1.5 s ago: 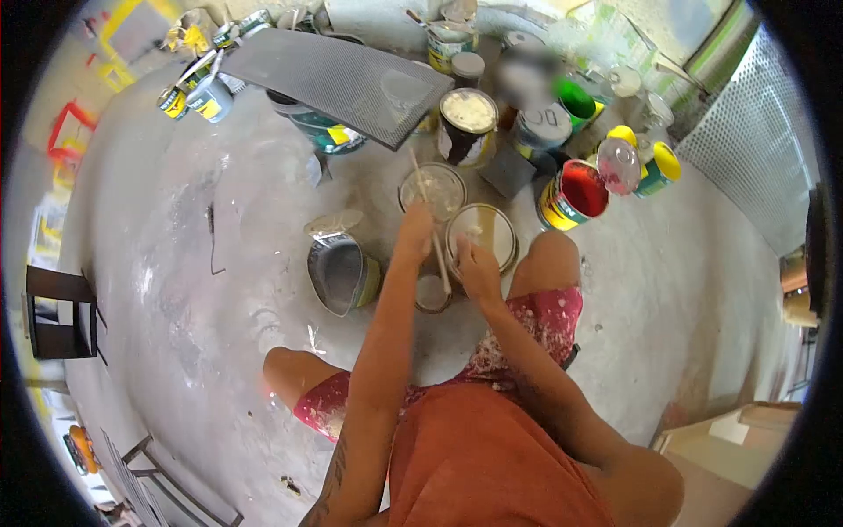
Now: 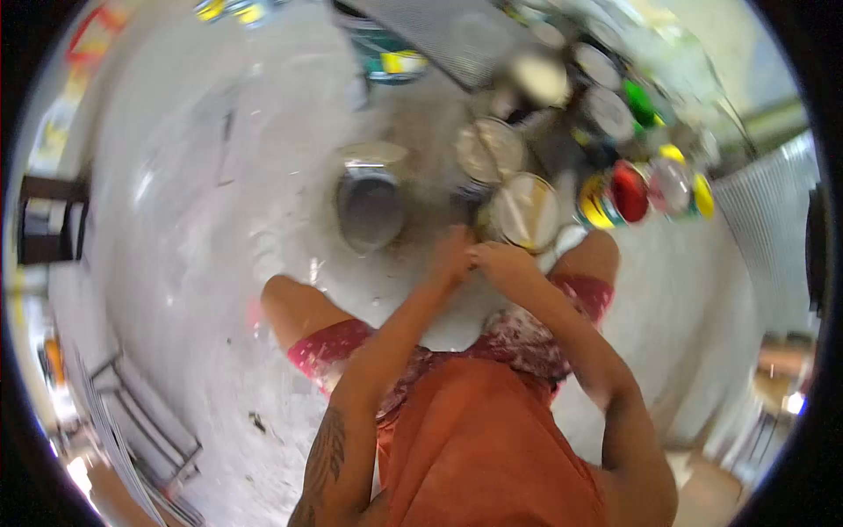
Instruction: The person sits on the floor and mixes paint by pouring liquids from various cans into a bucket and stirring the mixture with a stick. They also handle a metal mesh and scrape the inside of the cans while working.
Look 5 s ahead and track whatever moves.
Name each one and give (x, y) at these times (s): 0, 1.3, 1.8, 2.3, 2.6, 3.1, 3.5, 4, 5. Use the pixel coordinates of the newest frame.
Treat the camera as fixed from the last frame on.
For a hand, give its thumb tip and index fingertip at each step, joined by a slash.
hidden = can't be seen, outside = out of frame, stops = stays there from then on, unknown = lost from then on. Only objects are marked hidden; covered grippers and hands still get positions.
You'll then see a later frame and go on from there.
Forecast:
bent metal paint roller frame: (224, 148) (224, 148) (224, 148) (224, 148) (224, 148) (224, 148) (235, 181) (253, 197) (294, 229)
left hand: (469, 259)/(468, 232) (432, 255)/(456, 228) (378, 284)/(356, 247) (339, 286)/(358, 254) (217, 209)/(251, 228) (232, 200)/(229, 190) (220, 193)/(222, 192) (275, 216)/(277, 219) (306, 161)/(310, 153)
right hand: (475, 267)/(468, 261) (442, 309)/(441, 252) (375, 244)/(362, 221) (396, 194)/(396, 176) (505, 252)/(509, 264) (550, 284)/(544, 289) (626, 296)/(617, 294) (553, 405)/(555, 396) (592, 430)/(585, 423)

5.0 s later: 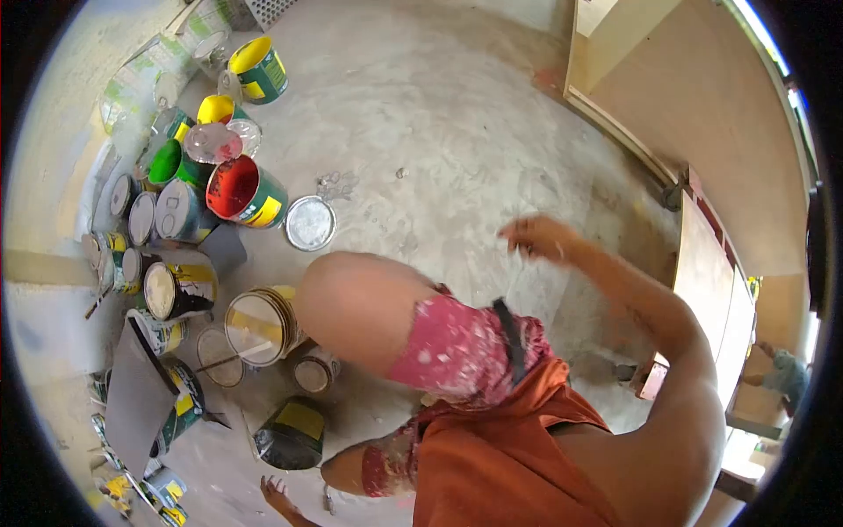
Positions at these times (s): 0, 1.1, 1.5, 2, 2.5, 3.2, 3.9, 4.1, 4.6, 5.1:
small white-labelled tin can: (316, 370) (316, 370) (316, 370) (316, 370) (318, 358) (315, 355) (320, 362) (317, 367) (324, 355) (323, 354)
small metal prying tool: hidden hidden hidden (325, 222) (306, 340) (310, 339) (315, 339) hidden hidden hidden

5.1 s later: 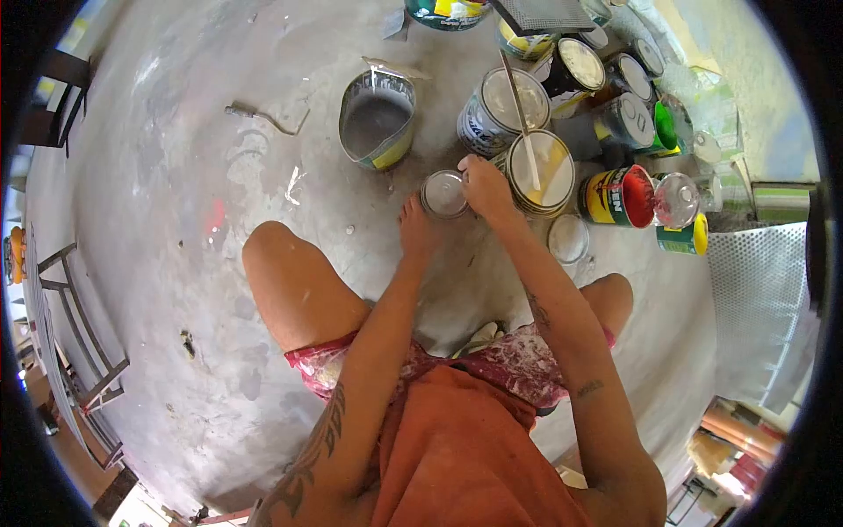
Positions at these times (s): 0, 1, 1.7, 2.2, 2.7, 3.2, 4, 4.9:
small white-labelled tin can: (443, 199) (445, 194) (442, 196) (440, 196) (447, 183) (446, 154) (411, 119) (420, 97)
small round tin lid: (445, 194) (560, 131) (552, 180) stops
left hand: (454, 219)/(418, 191) (458, 218)/(416, 188) (456, 221)/(414, 187) (456, 219)/(418, 185) (414, 227)/(391, 185) unknown
right hand: (466, 175)/(467, 166) (579, 131)/(581, 111) (514, 247)/(520, 234) (439, 221)/(461, 185) (432, 218)/(459, 170) (431, 192)/(469, 134) (396, 154)/(426, 99) (426, 133)/(439, 69)

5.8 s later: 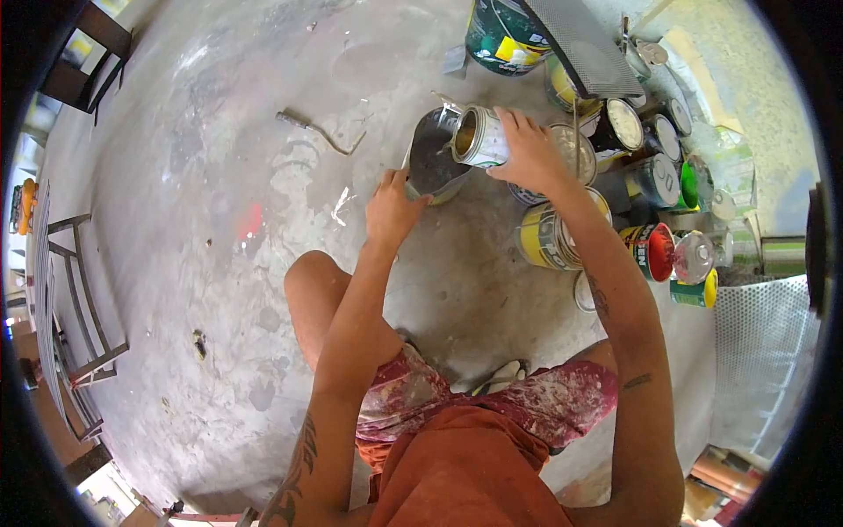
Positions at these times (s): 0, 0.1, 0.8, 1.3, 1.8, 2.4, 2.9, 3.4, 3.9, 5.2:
small white-labelled tin can: (482, 137) (481, 136) (479, 133) (476, 134) (473, 133) (472, 132) (471, 132) (473, 132) (497, 135) (522, 253)
dented mixing bucket of gray paint: (437, 155) (437, 156) (436, 156) (436, 156) (435, 156) (436, 156) (435, 156) (435, 155) (438, 156) (451, 182)
left hand: (426, 197)/(404, 168) (426, 197)/(404, 169) (425, 197)/(405, 169) (425, 196)/(405, 168) (426, 197)/(405, 168) (427, 197)/(404, 168) (427, 198)/(405, 170) (427, 198)/(406, 169) (421, 186)/(405, 166) (422, 207)/(415, 190)
right hand: (496, 168)/(501, 109) (496, 166)/(500, 106) (495, 162)/(494, 101) (494, 161)/(490, 101) (492, 161)/(488, 101) (492, 160)/(487, 100) (491, 158)/(485, 98) (493, 159)/(485, 99) (495, 170)/(524, 118) (503, 281)/(550, 237)

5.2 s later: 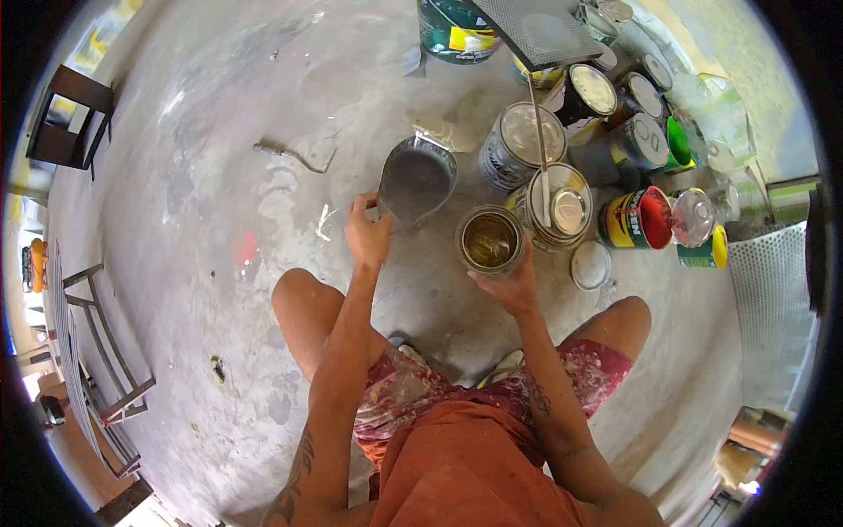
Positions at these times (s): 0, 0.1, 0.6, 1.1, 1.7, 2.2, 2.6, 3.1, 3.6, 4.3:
small white-labelled tin can: (490, 242) (490, 242) (495, 254) (480, 243) (470, 241) (472, 238) (472, 237) (473, 236) (506, 269) (505, 282)
dented mixing bucket of gray paint: (416, 183) (419, 187) (438, 235) (432, 238) (429, 239) (429, 239) (430, 239) (429, 238) (442, 237) (445, 238)
left hand: (387, 214)/(378, 198) (389, 216)/(380, 201) (414, 274)/(406, 255) (405, 269)/(403, 255) (400, 265)/(400, 257) (398, 259)/(399, 251) (399, 257)/(400, 248) (400, 254)/(401, 245) (404, 247)/(406, 236) (417, 242)/(417, 228)
right hand: (475, 274)/(516, 222) (475, 274)/(516, 222) (501, 285)/(526, 220) (501, 276)/(507, 210) (493, 271)/(489, 208) (493, 268)/(489, 205) unknown

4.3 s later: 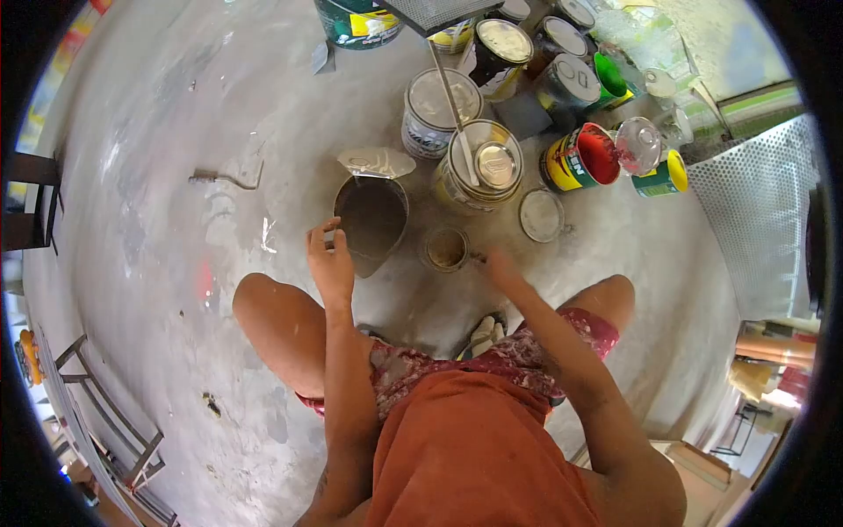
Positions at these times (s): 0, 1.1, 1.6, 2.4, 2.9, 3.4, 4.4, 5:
small round tin lid: (495, 165) (501, 177) (534, 200) (450, 247) stops
left hand: (341, 231)/(338, 218) (370, 224)/(368, 208) (465, 157)/(479, 135) (468, 279)/(454, 216) (463, 268)/(457, 219) (459, 269)/(454, 223) (458, 272)/(426, 230) (429, 263)/(407, 251)
right hand: (471, 263)/(479, 248) (493, 191)/(510, 146) (519, 205)/(538, 173) (471, 247)/(460, 217) (498, 231)/(493, 216) (489, 238)/(488, 222) (448, 212)/(442, 206) (435, 217)/(430, 205)

